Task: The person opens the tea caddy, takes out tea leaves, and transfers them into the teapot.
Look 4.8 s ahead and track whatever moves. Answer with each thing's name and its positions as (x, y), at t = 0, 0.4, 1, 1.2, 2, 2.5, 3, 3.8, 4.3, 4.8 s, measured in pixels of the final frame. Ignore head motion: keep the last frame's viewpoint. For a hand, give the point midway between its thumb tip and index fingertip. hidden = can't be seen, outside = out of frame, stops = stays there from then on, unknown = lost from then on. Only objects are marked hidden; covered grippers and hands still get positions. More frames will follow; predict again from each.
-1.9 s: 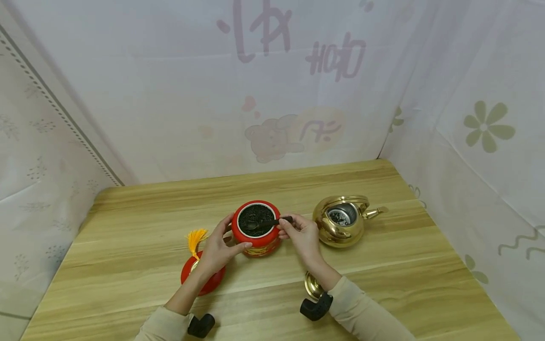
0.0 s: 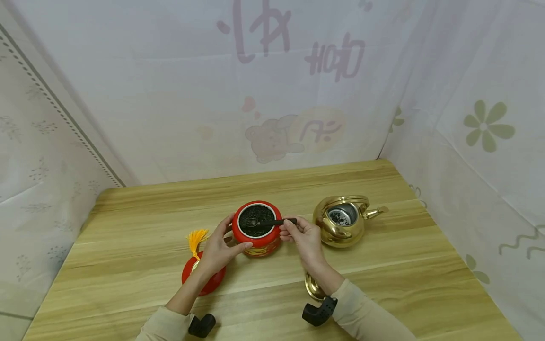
dark tea scoop: (272, 224) (276, 220) (288, 214) (290, 214) (333, 214) (362, 219) (379, 221) (380, 216) (373, 214) (369, 215)
left hand: (235, 229) (235, 229) (235, 230) (235, 229) (235, 229) (250, 220) (296, 231) (315, 224) (318, 221) (319, 221)
right hand: (277, 221) (285, 219) (298, 214) (300, 214) (349, 215) (381, 220) (397, 223) (395, 218) (386, 216) (378, 217)

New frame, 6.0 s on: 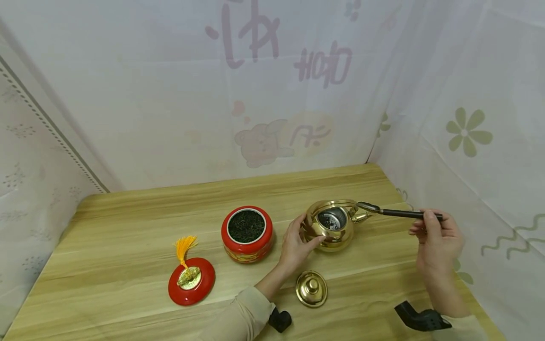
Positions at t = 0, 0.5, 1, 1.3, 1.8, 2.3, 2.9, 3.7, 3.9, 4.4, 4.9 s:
dark tea scoop: (399, 212) (416, 212) (419, 213) (418, 214) (411, 218) (398, 225) (390, 224) (384, 227) stops
right hand: (420, 213) (438, 214) (440, 217) (438, 218) (424, 225) (408, 230) (396, 233) (389, 245) (388, 245) (388, 240) (340, 257)

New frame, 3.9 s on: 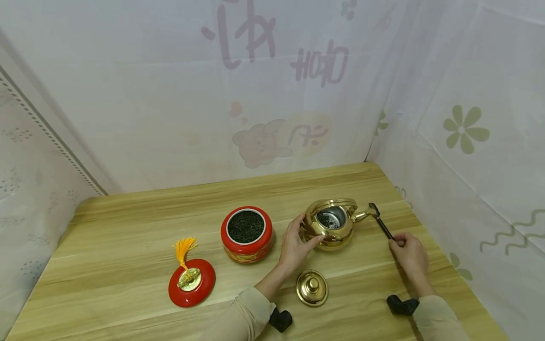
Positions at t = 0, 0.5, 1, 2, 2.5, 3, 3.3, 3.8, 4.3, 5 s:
gold teapot lid: (312, 288) (312, 288) (312, 288) (311, 288) (317, 285) (333, 261) (341, 231) (335, 221) (333, 218) (332, 217)
right hand: (388, 243) (388, 238) (340, 256) (306, 288) (312, 284) (330, 259) (342, 231) (337, 218) (329, 214) (329, 213)

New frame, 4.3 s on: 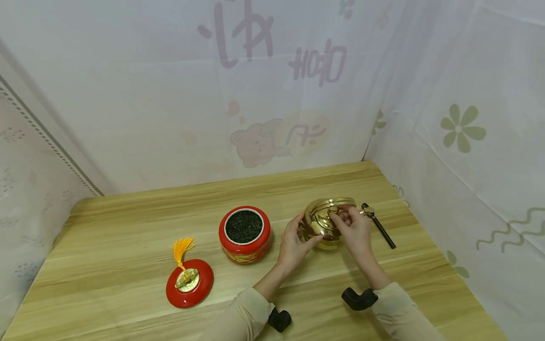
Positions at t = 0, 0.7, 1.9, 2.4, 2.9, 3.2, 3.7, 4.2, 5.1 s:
left hand: (306, 225) (307, 225) (307, 225) (307, 226) (298, 241) (279, 260) (207, 267) (181, 276) (179, 283)
right hand: (328, 213) (327, 213) (327, 213) (330, 213) (320, 226) (300, 232) (275, 235) (264, 237) (255, 232)

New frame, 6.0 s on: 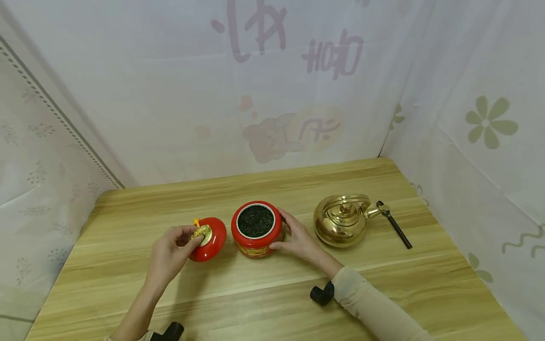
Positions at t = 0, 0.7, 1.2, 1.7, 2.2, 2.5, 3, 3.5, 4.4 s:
red tea caddy lid with yellow tassel: (205, 238) (251, 218) (258, 218) stops
left hand: (192, 237) (239, 213) (248, 215) (248, 217) (248, 217) (248, 218) (245, 213) (245, 251) (256, 325)
right hand: (267, 228) (266, 228) (267, 228) (267, 228) (267, 228) (267, 228) (276, 231) (287, 260) (297, 318)

